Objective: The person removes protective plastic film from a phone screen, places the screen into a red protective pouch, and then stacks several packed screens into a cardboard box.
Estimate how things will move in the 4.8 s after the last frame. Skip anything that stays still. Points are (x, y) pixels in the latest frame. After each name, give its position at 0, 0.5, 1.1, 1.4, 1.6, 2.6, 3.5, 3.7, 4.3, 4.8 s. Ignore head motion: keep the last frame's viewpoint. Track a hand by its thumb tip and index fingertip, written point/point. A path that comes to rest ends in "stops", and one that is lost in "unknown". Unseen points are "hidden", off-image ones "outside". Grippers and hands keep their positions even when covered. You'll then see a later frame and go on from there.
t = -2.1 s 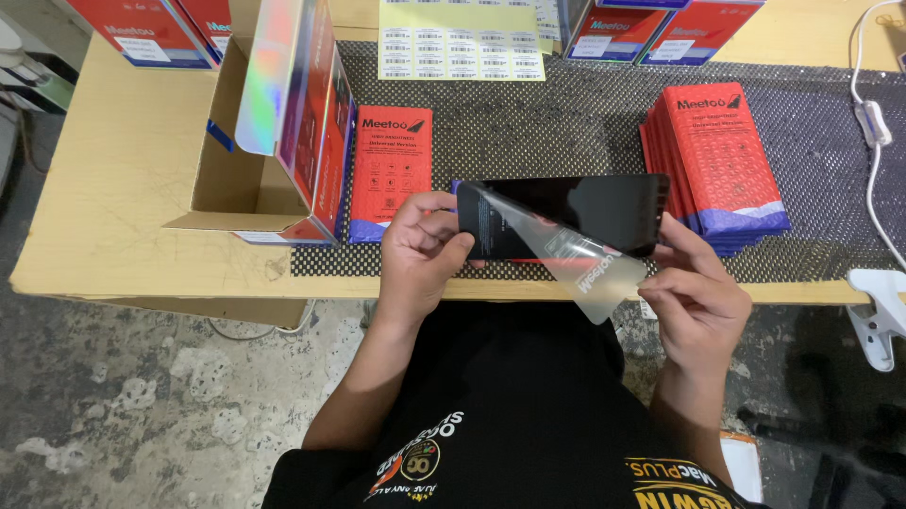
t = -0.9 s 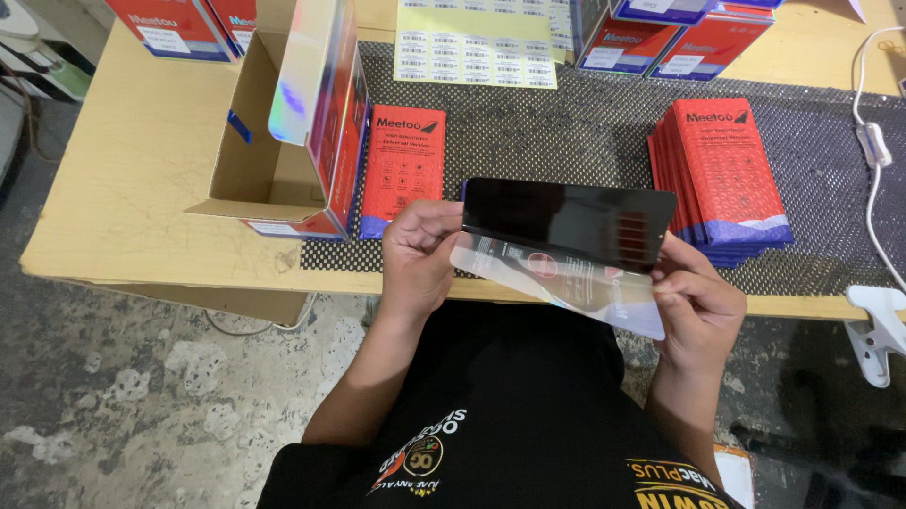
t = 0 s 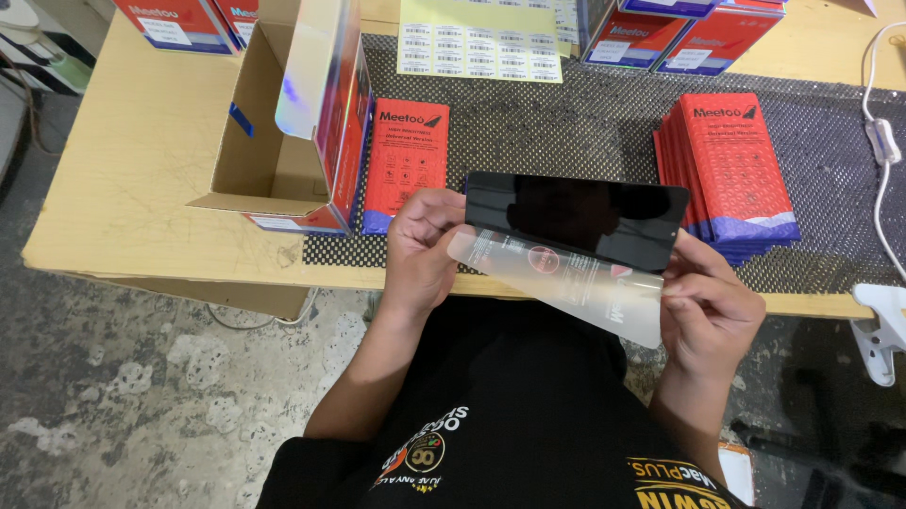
phone screen with orange flex cable: (575, 221) (578, 222) (580, 224) (577, 231) (579, 239) (579, 253) (579, 260) (575, 259) (572, 250) (575, 242)
clear printed protective film: (559, 281) (562, 280) (563, 284) (577, 233) (578, 239) (579, 251) (579, 239) (577, 236) (575, 232) (577, 226)
left hand: (473, 226)/(462, 204) (476, 230)/(467, 202) (477, 227)/(470, 195) (483, 236)/(493, 197) (485, 238)/(492, 211) (494, 231)/(483, 239) (491, 229)/(481, 241) (484, 224)/(473, 239) (481, 219)/(480, 226) (477, 214)/(481, 216)
right hand: (670, 294)/(667, 285) (674, 297)/(675, 287) (681, 305)/(674, 293) (687, 276)/(690, 270) (700, 276)/(713, 254) (678, 263)/(682, 265) (692, 237)/(697, 238) (685, 233)/(689, 234) (684, 232)/(688, 232) (688, 234)/(695, 238)

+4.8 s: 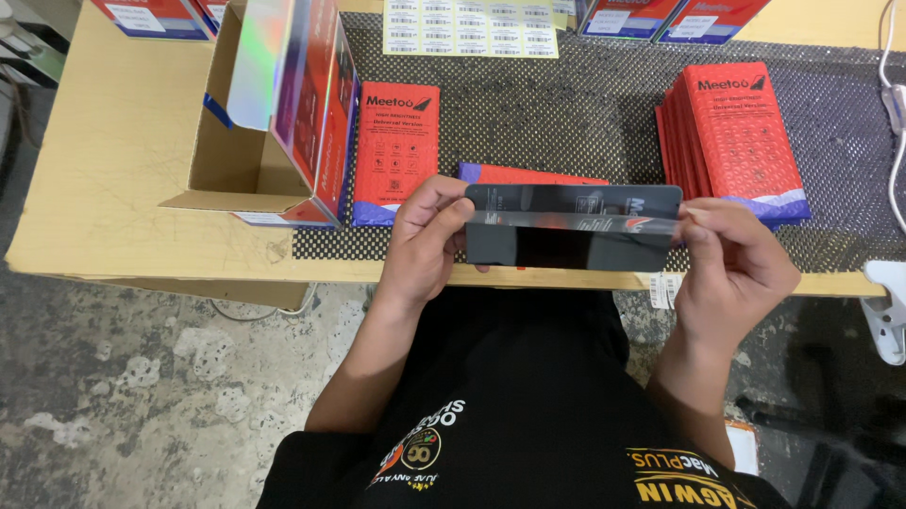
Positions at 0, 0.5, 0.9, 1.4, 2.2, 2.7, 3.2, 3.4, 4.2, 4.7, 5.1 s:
phone screen with orange flex cable: (572, 228) (579, 214) (585, 225) (588, 228) (577, 203) (576, 204) (576, 201) (575, 197) (556, 166) (572, 174) (574, 178)
clear printed protective film: (573, 211) (587, 211) (597, 222) (597, 230) (577, 203) (576, 204) (576, 201) (575, 197) (556, 166) (572, 174) (574, 178)
left hand: (468, 201)/(472, 203) (481, 206)/(485, 207) (494, 210)/(495, 213) (488, 209)/(488, 216) (481, 206)/(483, 207) (480, 207)/(483, 208) (475, 206)/(479, 207) (471, 203)/(476, 204) (454, 191)/(457, 188) (478, 207)/(477, 193) (488, 211)/(489, 199)
right hand: (691, 215)/(698, 219) (718, 206)/(719, 215) (734, 226)/(734, 228) (726, 259)/(726, 266) (543, 370)/(532, 233) (515, 353)/(515, 223) (523, 342)/(529, 212) (545, 333)/(556, 208) (655, 257)/(700, 164) (545, 232)/(530, 207) (529, 220)/(535, 220)

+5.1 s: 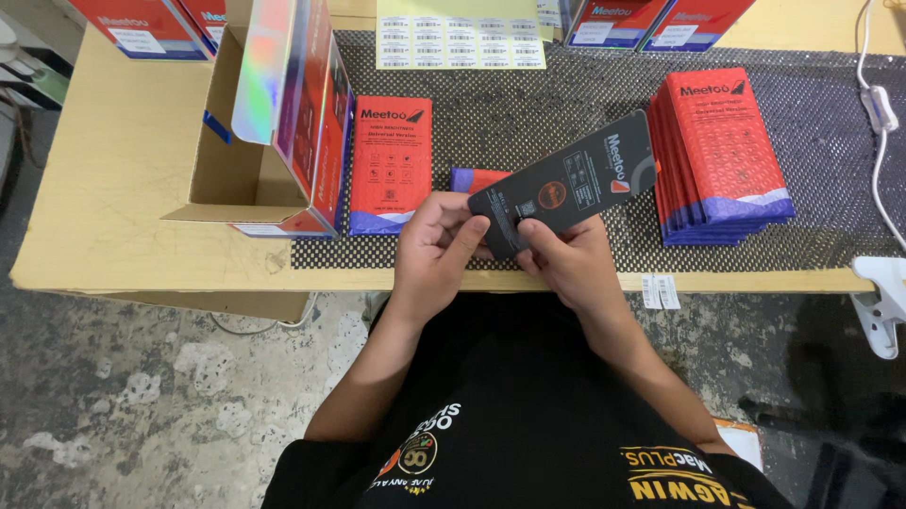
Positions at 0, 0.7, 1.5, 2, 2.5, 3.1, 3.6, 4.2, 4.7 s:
phone screen with orange flex cable: (563, 184) (556, 157) (556, 216) (563, 222) (568, 225) (543, 201) (556, 177) (550, 164) (494, 148)
clear printed protective film: (563, 184) (556, 157) (556, 216) (563, 222) (568, 225) (543, 201) (556, 177) hidden hidden
left hand: (480, 218)/(481, 206) (473, 217)/(468, 204) (525, 286)/(527, 255) (527, 285)/(529, 261) (530, 291)/(530, 266) (520, 267)/(523, 234) (533, 255)/(531, 218) (550, 243)/(544, 167) (484, 220)/(479, 151)
right hand: (522, 226)/(528, 226) (541, 229)/(548, 195) (587, 196)/(591, 160) (636, 186)/(614, 194) (607, 189)/(602, 159) (633, 206)/(611, 170) (551, 254)/(552, 211) (529, 245)/(554, 190) (509, 268)/(503, 225)

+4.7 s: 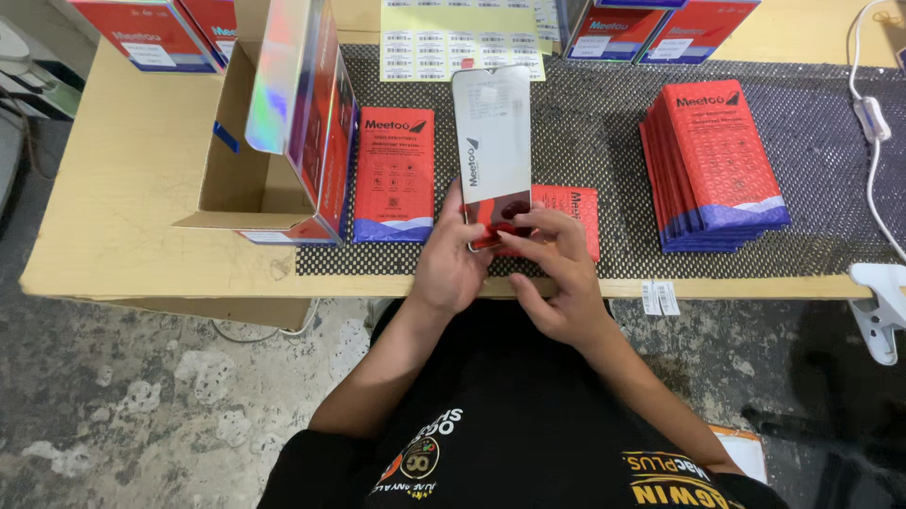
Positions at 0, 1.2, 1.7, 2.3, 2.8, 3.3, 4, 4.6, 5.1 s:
phone screen with orange flex cable: (494, 158) (511, 174) (509, 172) (501, 174) (511, 173) (517, 175) (525, 178) stops
white barcode sticker: (668, 297) (668, 297) (668, 297) (666, 297) (715, 271) (580, 187) (537, 194) stops
left hand: (485, 228)/(479, 161) (497, 284)/(492, 179) (495, 290)/(500, 178) (489, 285)/(492, 181) (500, 279)/(511, 182) (496, 275)/(496, 176) (494, 266)/(501, 177) (490, 264)/(514, 177) (490, 266)/(514, 185)
right hand: (508, 275)/(503, 233) (580, 270)/(569, 259) (719, 285)/(714, 302) (682, 307)/(671, 317) (724, 282)/(714, 301) (576, 184)/(597, 188) (524, 188)/(559, 193) (517, 183)/(554, 191) (516, 181)/(555, 191)

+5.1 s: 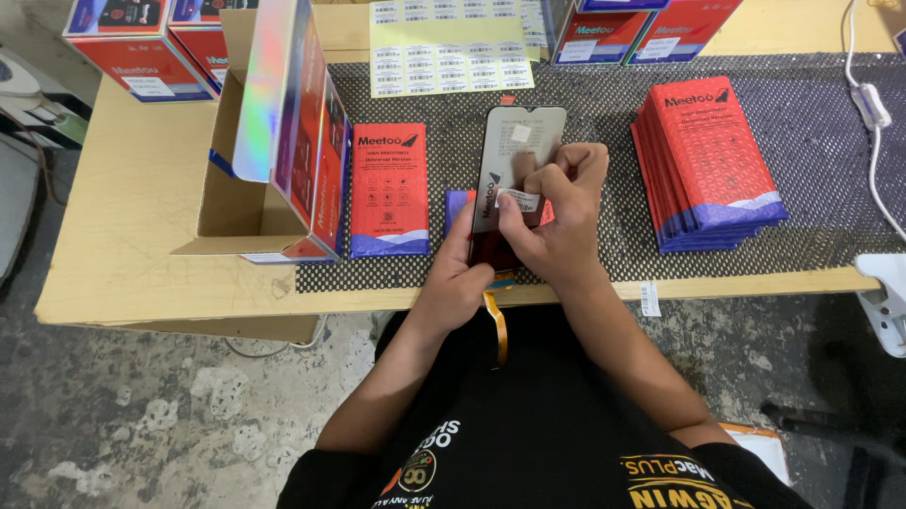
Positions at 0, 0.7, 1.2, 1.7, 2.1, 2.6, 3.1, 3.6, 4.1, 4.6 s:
phone screen with orange flex cable: (514, 188) (511, 185) (507, 182) (515, 188) (488, 180) (504, 186) (480, 180) (419, 170) (444, 168) (469, 170)
white barcode sticker: (518, 201) (517, 195) (512, 193) (517, 196) (491, 194) (503, 197) (485, 190) (428, 175) (454, 179) (477, 179)
left hand: (483, 276)/(501, 195) (479, 274)/(494, 191) (484, 271)/(491, 186) (482, 274)/(500, 195) (480, 279)/(481, 196) (484, 282)/(495, 198) (480, 283)/(477, 196) (435, 232)/(413, 175) (450, 256)/(445, 185) (482, 254)/(463, 185)
right hand: (500, 193)/(540, 200) (498, 190)/(539, 191) (498, 190)/(561, 191) (492, 196)/(557, 154) (501, 189)/(552, 152) (505, 183)/(560, 151) (500, 193)/(554, 159) (483, 294)/(512, 294) (514, 279)/(514, 281) (505, 251)/(503, 211)

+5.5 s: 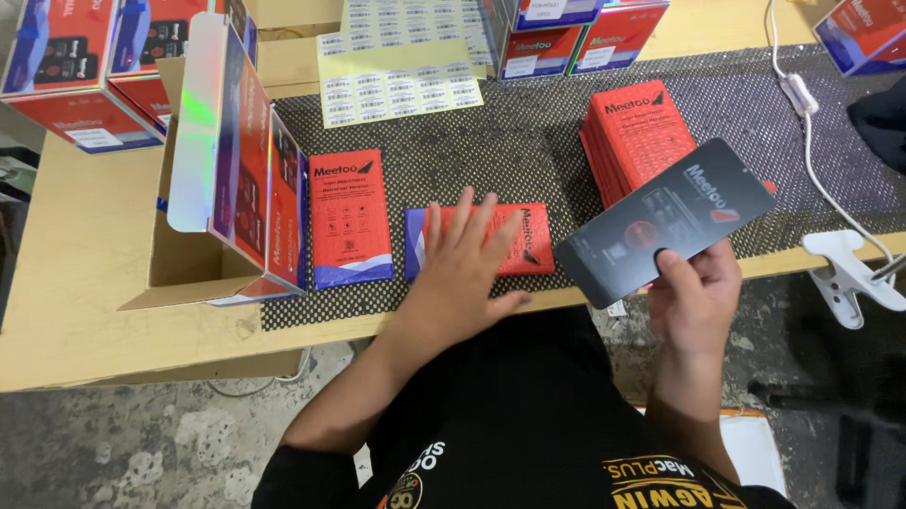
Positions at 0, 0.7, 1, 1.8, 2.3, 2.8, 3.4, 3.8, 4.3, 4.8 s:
phone screen with orange flex cable: (665, 223) (685, 212) (665, 211) (575, 243) hidden hidden hidden hidden hidden hidden
clear printed protective film: (665, 223) (685, 212) (665, 211) (575, 243) hidden hidden hidden hidden hidden hidden
red bubble pouch: (481, 240) (507, 277) (516, 276) (520, 267) (518, 265) (540, 221) (693, 127) (663, 139) (663, 150) (660, 152)
left hand: (522, 301)/(519, 214) (533, 326)/(523, 221) (546, 331)/(527, 218) (544, 303)/(517, 206) (545, 305)/(511, 206) (541, 265)/(473, 161) (660, 272)/(665, 182) (661, 276)/(669, 190) (656, 280)/(668, 187) (636, 285)/(643, 195)
right hand: (670, 252)/(684, 231) (679, 246)/(703, 215) (654, 247)/(680, 212) (586, 288)/(571, 277) (577, 295)/(581, 231) (529, 320)/(528, 271) (718, 206)/(747, 162) (699, 175)/(715, 149) (715, 181)/(720, 154) (736, 189)/(732, 156)

